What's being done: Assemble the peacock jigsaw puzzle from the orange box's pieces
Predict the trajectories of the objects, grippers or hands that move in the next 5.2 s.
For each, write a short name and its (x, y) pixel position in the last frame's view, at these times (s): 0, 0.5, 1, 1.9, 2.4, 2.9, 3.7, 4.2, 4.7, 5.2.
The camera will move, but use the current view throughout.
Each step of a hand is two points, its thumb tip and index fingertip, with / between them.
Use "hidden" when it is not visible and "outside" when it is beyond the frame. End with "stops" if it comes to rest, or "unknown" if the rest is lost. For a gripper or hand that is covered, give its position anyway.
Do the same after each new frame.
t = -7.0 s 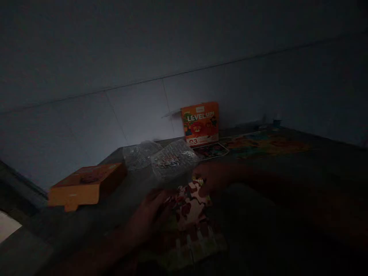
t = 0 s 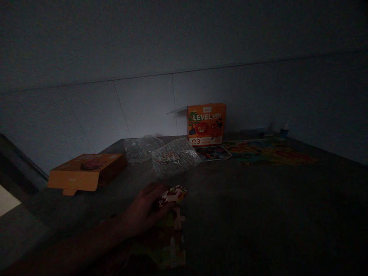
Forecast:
stack of loose jigsaw pieces: (173, 196) (175, 194) (172, 197) (179, 187) (200, 188) (209, 197) (210, 196) (210, 196) (210, 192) (214, 218)
left hand: (170, 202)/(171, 198) (171, 202)/(173, 196) (170, 205)/(177, 199) (150, 239)/(163, 206) (190, 233)/(188, 200) (209, 233)/(205, 192) (212, 224)/(208, 193) (210, 223)/(207, 194) (209, 223)/(212, 193) (204, 218)/(208, 192)

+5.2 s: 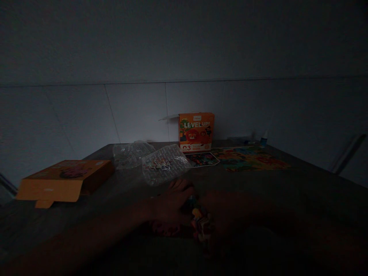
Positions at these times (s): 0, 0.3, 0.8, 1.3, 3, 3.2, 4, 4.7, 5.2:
stack of loose jigsaw pieces: (202, 225) (200, 223) (202, 229) (210, 162) hidden hidden hidden hidden hidden
pink and green jigsaw section: (175, 223) (175, 223) (175, 223) (175, 223) (175, 223) (175, 223) (175, 223) (185, 211) (189, 209)
clear plastic bag of puzzle pieces: (165, 164) (165, 164) (165, 164) (168, 163) (161, 183) (163, 172) (168, 168) stops
left hand: (193, 226)/(198, 199) (191, 227)/(197, 198) (179, 182)/(180, 174) (169, 181)/(177, 179) (170, 168)/(173, 168) (167, 151)/(165, 153) (174, 226)/(174, 198) (169, 221)/(175, 197) (175, 222)/(176, 199)
right hand: (218, 258)/(203, 230) (216, 261)/(189, 216) (207, 262)/(197, 236) (208, 169)/(210, 161) (170, 181)/(170, 184) (176, 174)/(173, 177) (191, 238)/(190, 197) (203, 242)/(192, 192) (194, 220)/(191, 192)

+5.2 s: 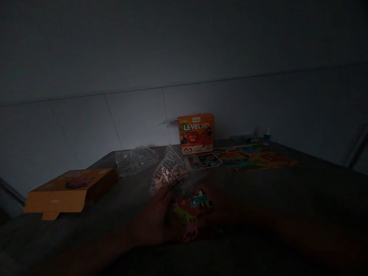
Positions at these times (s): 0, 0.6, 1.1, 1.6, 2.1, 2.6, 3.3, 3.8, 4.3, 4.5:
pink and green jigsaw section: (191, 215) (190, 220) (191, 224) (186, 222) (192, 220) (193, 229) (195, 230) stops
left hand: (180, 228)/(180, 204) (182, 234)/(182, 205) (180, 242)/(186, 233) (172, 226)/(176, 226) (174, 235)/(187, 222) (173, 241)/(191, 236) (176, 243)/(192, 240) (179, 239)/(195, 237) (180, 225)/(187, 215) (183, 229)/(187, 217)
right hand: (199, 226)/(195, 196) (198, 223)/(198, 208) (199, 251)/(200, 215) (198, 224)/(200, 207) (196, 218)/(196, 205) (197, 223)/(200, 211) (199, 226)/(203, 212) (201, 231)/(206, 214) (195, 239)/(197, 213) (194, 245)/(189, 210)

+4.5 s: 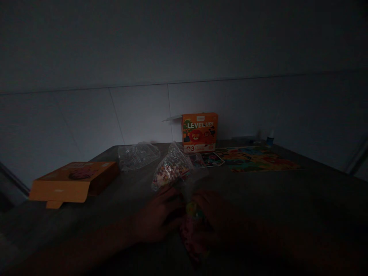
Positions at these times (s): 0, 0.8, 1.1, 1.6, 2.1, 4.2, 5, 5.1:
pink and green jigsaw section: (194, 228) (198, 229) (199, 230) (198, 230) (198, 232) (190, 213) (194, 216) (197, 206)
left hand: (183, 224)/(188, 213) (189, 238)/(187, 211) (191, 233)/(185, 207) (185, 227)/(190, 209) (181, 225)/(192, 211) (181, 223)/(179, 209) (180, 220)/(192, 214) (173, 201)/(180, 193)
right hand: (194, 241)/(190, 207) (191, 244)/(190, 208) (190, 221)/(193, 209) (187, 226)/(192, 215) (193, 219)/(197, 212) (198, 228)/(196, 208) (197, 222)/(192, 212) (197, 215)/(195, 210)

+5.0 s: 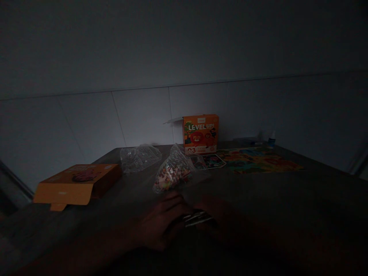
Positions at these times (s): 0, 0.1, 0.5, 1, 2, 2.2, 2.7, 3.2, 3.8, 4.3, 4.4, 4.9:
pink and green jigsaw section: (197, 219) (200, 208) (210, 187) hidden hidden hidden hidden hidden hidden hidden hidden hidden
clear plastic bag of puzzle pieces: (174, 171) (175, 168) (177, 172) (191, 196) (186, 197) (174, 184) (184, 206) (194, 224) (189, 193) (190, 185) (189, 185) (188, 191)
left hand: (182, 222)/(194, 216) (175, 203)/(182, 195) (167, 190)/(170, 188) (177, 226)/(179, 232) (186, 222)/(197, 205) (179, 195)/(181, 180) (168, 179)/(168, 191) (179, 192)/(166, 215) (165, 176)/(163, 186) (161, 179)/(167, 179) (168, 188)/(173, 174) (175, 187)/(171, 180)
right hand: (199, 225)/(194, 214) (200, 217)/(197, 213) (205, 191)/(203, 184) unknown

